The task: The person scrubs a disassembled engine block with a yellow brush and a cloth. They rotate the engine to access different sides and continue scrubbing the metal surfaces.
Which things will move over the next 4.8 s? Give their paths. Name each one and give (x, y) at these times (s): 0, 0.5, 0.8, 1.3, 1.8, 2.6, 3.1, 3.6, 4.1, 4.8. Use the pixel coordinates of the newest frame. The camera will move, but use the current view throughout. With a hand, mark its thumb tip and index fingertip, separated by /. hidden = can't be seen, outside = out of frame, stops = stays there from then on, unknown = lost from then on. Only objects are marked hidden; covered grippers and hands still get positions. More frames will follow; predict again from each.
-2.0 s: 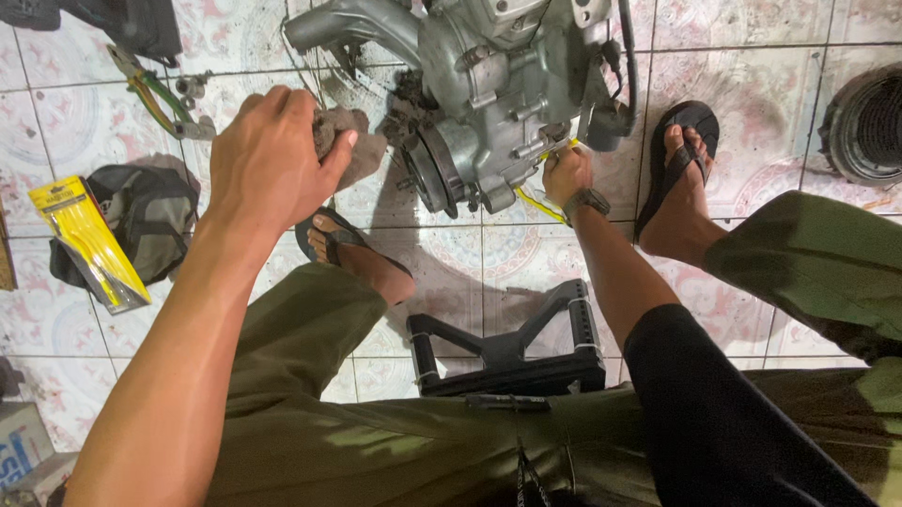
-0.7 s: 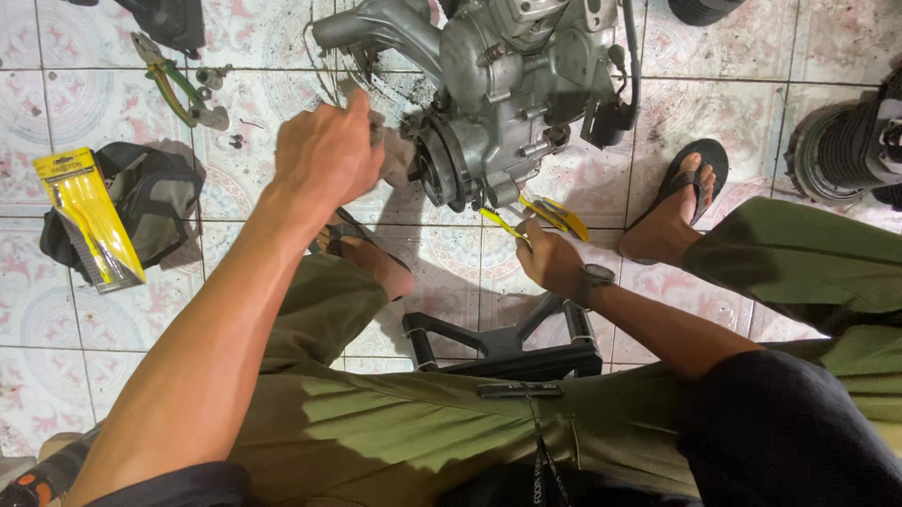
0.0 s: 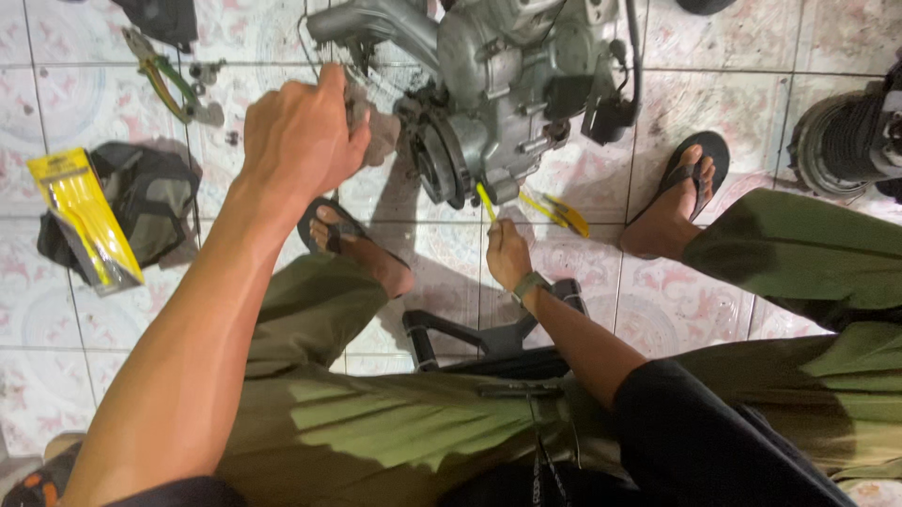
grey metal engine block: (500, 82) (500, 82) (500, 82) (500, 82) (500, 82) (501, 78) (506, 57) stops
yellow wire brush: (486, 203) (491, 220) (487, 205) (480, 198) (491, 212) (479, 195) (490, 174) (491, 182) (505, 197) (497, 189)
dirty brown cloth: (376, 131) (369, 130) (376, 129) (376, 135) (380, 136) hidden hidden (445, 197) (434, 197) (435, 196)
left hand: (363, 112)/(330, 91) (359, 110)/(323, 81) (366, 110)/(331, 86) (365, 114)/(330, 94) (369, 117)/(337, 98) (468, 199)/(423, 126) (487, 175)/(432, 108) (479, 173)/(436, 107) (468, 174)/(438, 107) (466, 172)/(437, 108)
right hand: (497, 226)/(493, 229) (497, 245)/(490, 253) (495, 232)/(492, 234) (486, 222)/(485, 225) (497, 236)/(496, 235) (484, 207)/(484, 226) (499, 186)/(498, 203) (496, 197)/(493, 220) (504, 221)/(506, 219) (502, 205)/(502, 225)

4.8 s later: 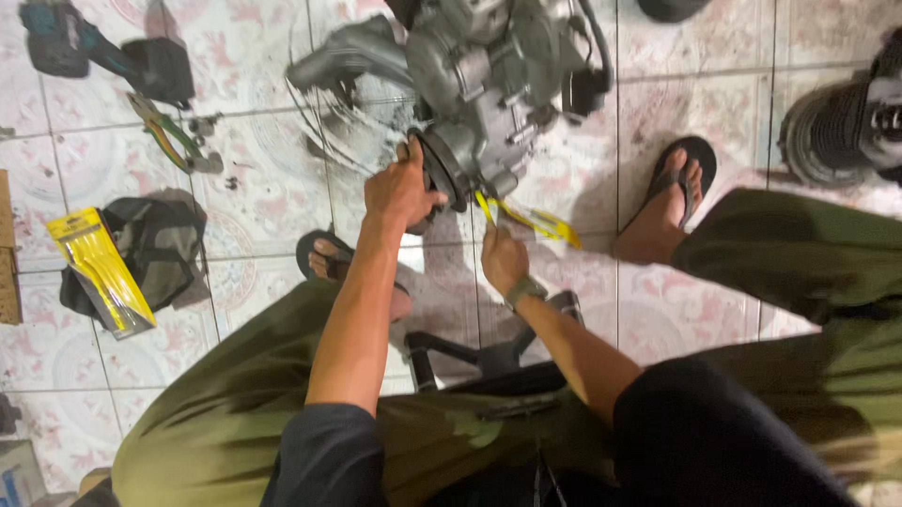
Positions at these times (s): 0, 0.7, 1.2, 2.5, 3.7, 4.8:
right hand: (491, 224)/(493, 243) (489, 212)/(491, 223) (487, 218)/(491, 227) (499, 225)/(502, 241) (487, 209)/(492, 221) (490, 223)/(497, 241)

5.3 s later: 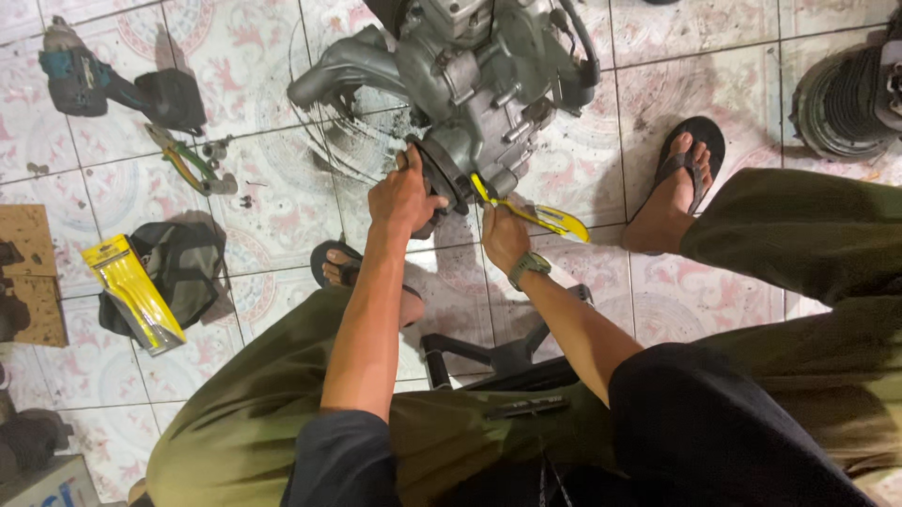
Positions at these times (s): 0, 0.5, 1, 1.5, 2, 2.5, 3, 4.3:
grey metal engine block: (465, 89) (466, 87) (465, 87) (466, 88) (467, 86) (466, 86) (467, 87) (460, 63)
yellow wire brush: (482, 190) (497, 209) (481, 199) (485, 197) (482, 190) (495, 209) (493, 215) (456, 144)
dirty brown cloth: (424, 228) (423, 227) (424, 226) (424, 230) (425, 227) (423, 227) (424, 230) (389, 213)
left hand: (446, 200)/(411, 146) (446, 201)/(411, 145) (447, 200)/(411, 145) (445, 202)/(411, 148) (447, 203)/(411, 146) (447, 199)/(411, 146) (447, 201)/(411, 146) (370, 178)/(364, 187)
right hand: (487, 203)/(493, 219) (501, 219)/(511, 236) (487, 212)/(495, 225) (490, 205)/(501, 223) (486, 206)/(493, 223) (499, 222)/(506, 238) (497, 227)/(510, 250) (481, 169)/(478, 148)

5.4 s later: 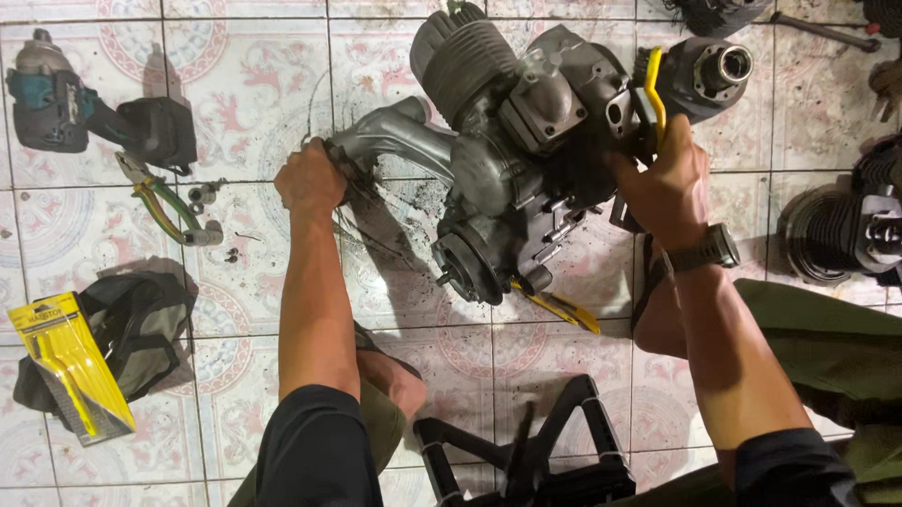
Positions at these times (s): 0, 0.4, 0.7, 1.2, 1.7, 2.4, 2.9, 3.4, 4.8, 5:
grey metal engine block: (514, 162) (524, 161) (521, 158) (524, 139) (540, 148) stops
yellow wire brush: (654, 93) (649, 78) (632, 43) hidden hidden (632, 208) (495, 236) (482, 192) (463, 273) (491, 261)
dirty brown cloth: (338, 162) (339, 177) (343, 214) (397, 287) (464, 326) (433, 314) (407, 278) (403, 282) (384, 285) (395, 295)
left hand: (335, 168)/(319, 160) (343, 192)/(319, 178) (352, 216)/(329, 220) (400, 272)/(379, 281) (464, 306)/(441, 320) (422, 289)/(405, 298) (384, 274)/(371, 275) (390, 273)/(378, 279) (350, 293)/(338, 296) (361, 289)/(350, 293)
right hand: (609, 156)/(655, 146) (609, 152)/(657, 134) (618, 121)/(644, 88) (593, 61)/(611, 13) (591, 44)/(607, 29) (623, 236)/(627, 238) (503, 272)/(503, 245) (477, 243)/(488, 215) (497, 296)/(486, 284) (511, 288)/(508, 275)

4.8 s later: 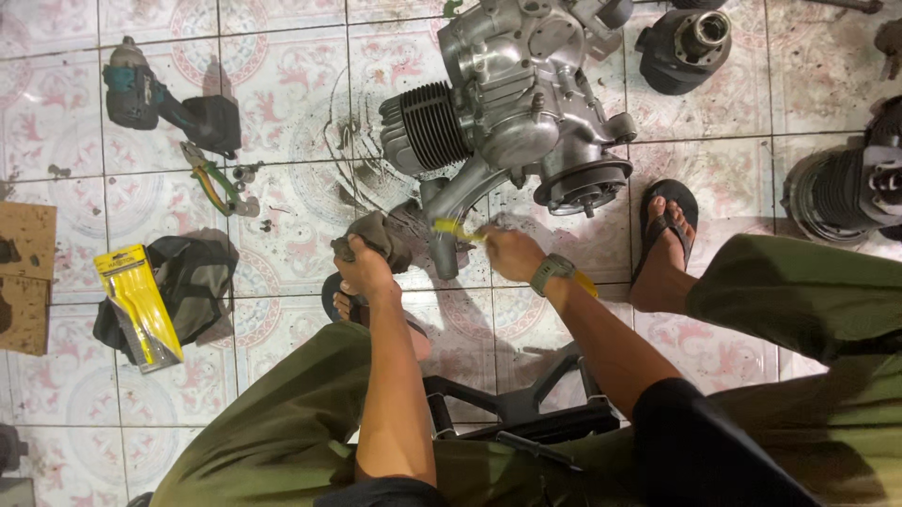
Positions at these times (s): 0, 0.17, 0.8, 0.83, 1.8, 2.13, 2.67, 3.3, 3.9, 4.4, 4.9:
grey metal engine block: (514, 113) (514, 113) (514, 113) (514, 113) (507, 113) (514, 121) (520, 136) (521, 131) (526, 113) (524, 86) (525, 87)
yellow wire brush: (458, 231) (481, 217) (514, 188) (515, 188) (611, 135) (609, 149) (616, 167) (622, 140) (636, 86) (637, 37) (637, 37)
dirty brown cloth: (386, 238) (394, 245) (442, 225) (439, 231) (451, 290) (458, 295) (461, 319) (455, 326) (467, 272) (458, 225) (459, 221)
left hand: (354, 240)/(348, 250) (362, 234)/(357, 245) (410, 205)/(409, 205) (409, 210)/(405, 211) (463, 260)/(434, 257) (465, 270)/(442, 267) (468, 291)/(443, 291) (474, 299)/(444, 303) (475, 242)/(441, 243) (465, 180)/(441, 214) (469, 176)/(439, 225)
right hand: (489, 251)/(480, 242) (499, 241)/(497, 231) (525, 220)/(521, 232) (529, 218)/(524, 229) (582, 187)/(622, 172) (586, 200)/(623, 181) (595, 223)/(630, 203) (596, 203)/(633, 163) (595, 144)/(637, 131) (600, 95)/(639, 88) (603, 91)/(640, 80)

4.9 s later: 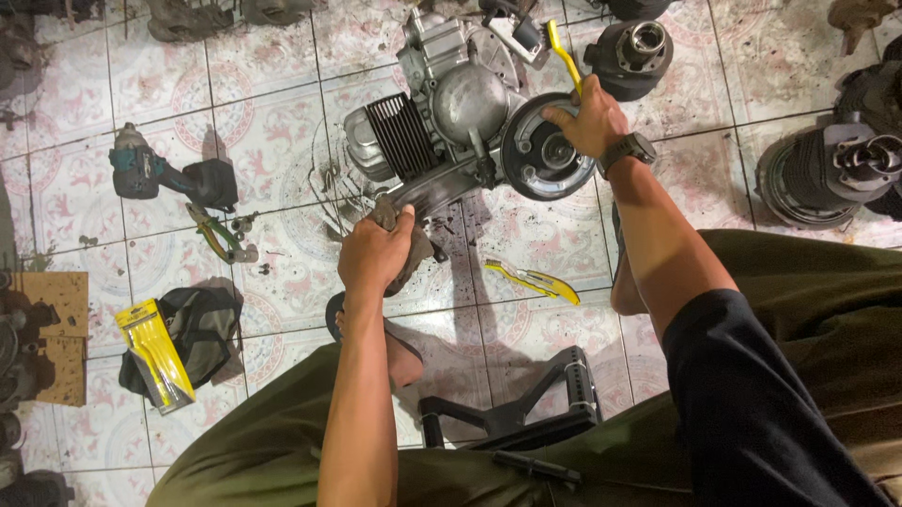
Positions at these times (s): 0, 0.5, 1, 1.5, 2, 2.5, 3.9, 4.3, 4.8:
grey metal engine block: (465, 118) (465, 105) (459, 94) (463, 104) (465, 119) (462, 119) (469, 117) (469, 118) (474, 128)
yellow wire brush: (565, 58) (565, 61) (584, 21) (581, 42) (585, 49) (573, 34) (558, 28) (561, 30) (568, 28)
dirty brown cloth: (407, 249) (395, 207) (383, 177) (392, 209) (420, 240) (432, 238) (364, 141) (363, 140) (363, 147)
left hand: (411, 208)/(390, 255) (397, 180)/(389, 200) (387, 147)/(366, 190) (405, 196)/(379, 196) (430, 228)/(405, 227) (442, 224)/(414, 222) (376, 127)/(351, 143) (377, 127)/(352, 150) (382, 130)/(347, 128)
right hand: (543, 110)/(578, 96) (559, 94)/(580, 96) (549, 79)/(590, 66) (557, 109)/(582, 84) (566, 116)/(593, 97) (560, 97)/(579, 81) (535, 66)/(570, 48) (535, 66)/(572, 50) (545, 72)/(579, 64)

